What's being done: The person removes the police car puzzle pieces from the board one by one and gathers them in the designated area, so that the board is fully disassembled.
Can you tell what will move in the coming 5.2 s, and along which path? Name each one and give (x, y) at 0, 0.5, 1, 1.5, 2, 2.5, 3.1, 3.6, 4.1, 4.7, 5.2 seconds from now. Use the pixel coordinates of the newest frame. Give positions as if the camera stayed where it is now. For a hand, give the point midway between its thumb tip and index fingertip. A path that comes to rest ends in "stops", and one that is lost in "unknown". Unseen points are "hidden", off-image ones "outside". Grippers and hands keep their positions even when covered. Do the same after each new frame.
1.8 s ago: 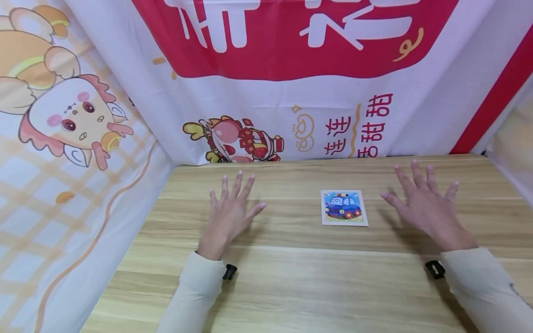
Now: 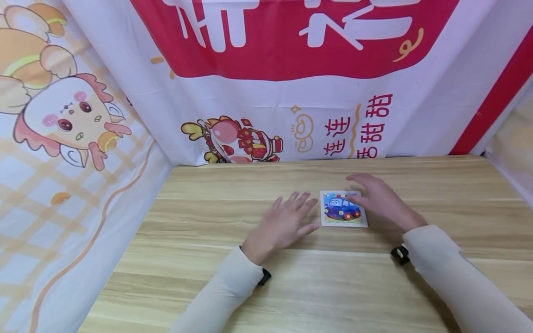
left hand: (314, 211) (335, 228) (337, 234) (337, 236) unknown
right hand: (341, 187) (330, 189) (324, 193) (322, 195) (322, 196) (322, 196) (322, 197) (322, 196) stops

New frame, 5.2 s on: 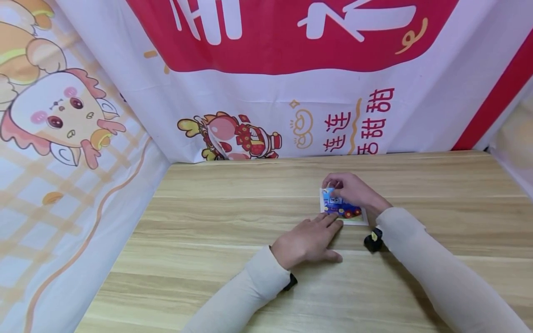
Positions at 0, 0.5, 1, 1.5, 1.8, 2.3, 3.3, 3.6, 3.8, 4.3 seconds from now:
light blue corner puzzle piece: (329, 193) (336, 191) (360, 184) (374, 180) stops
right hand: (323, 190) (329, 184) (353, 177) (368, 174) stops

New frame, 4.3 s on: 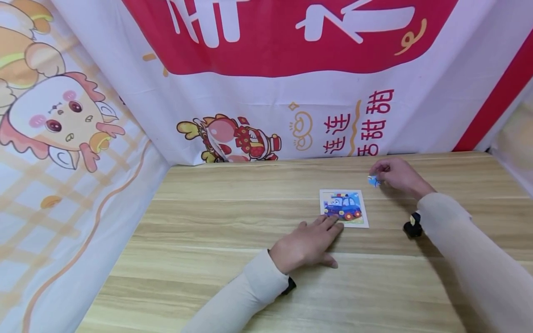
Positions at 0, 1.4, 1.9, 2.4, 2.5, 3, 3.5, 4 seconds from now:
left hand: (337, 244) (348, 239) unknown
right hand: (369, 174) (329, 190) (329, 194) stops

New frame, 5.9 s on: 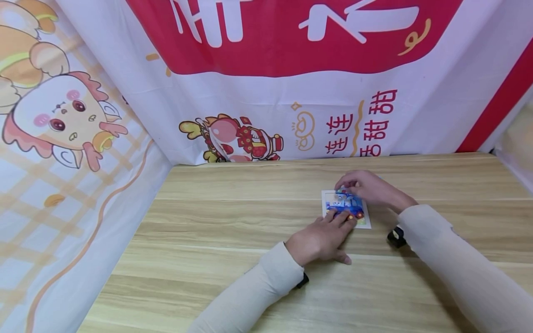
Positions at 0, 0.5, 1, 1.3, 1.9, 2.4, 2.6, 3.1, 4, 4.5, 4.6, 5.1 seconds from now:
puzzle piece with police siren: (344, 192) (349, 190) (359, 187) (371, 183) (392, 179) (398, 179) stops
right hand: (336, 189) (341, 185) (353, 180) (365, 176) (387, 171) (394, 173) stops

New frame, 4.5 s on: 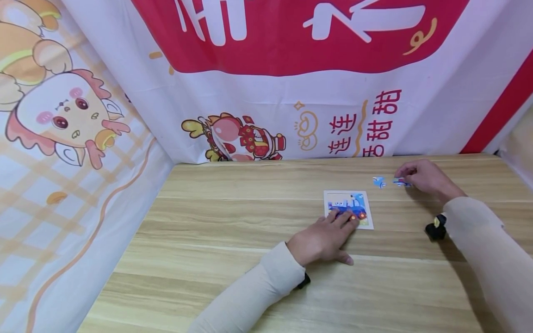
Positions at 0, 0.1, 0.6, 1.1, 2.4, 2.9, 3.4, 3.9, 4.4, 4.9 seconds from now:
right hand: (396, 177) (396, 177) (396, 177) (393, 174) (349, 192) (348, 198) stops

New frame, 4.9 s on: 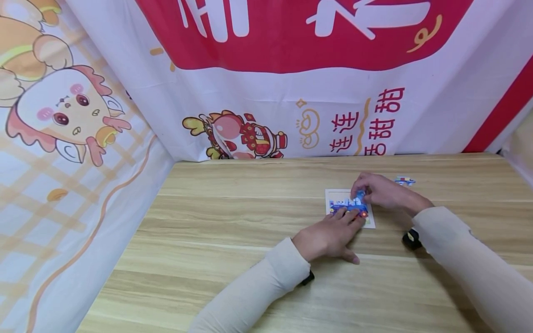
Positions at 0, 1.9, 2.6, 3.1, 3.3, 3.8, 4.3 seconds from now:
sky blue corner puzzle piece: (360, 196) (365, 190) (396, 180) (422, 179) (428, 180) stops
right hand: (352, 199) (356, 185) (388, 174) (413, 173) (421, 174) stops

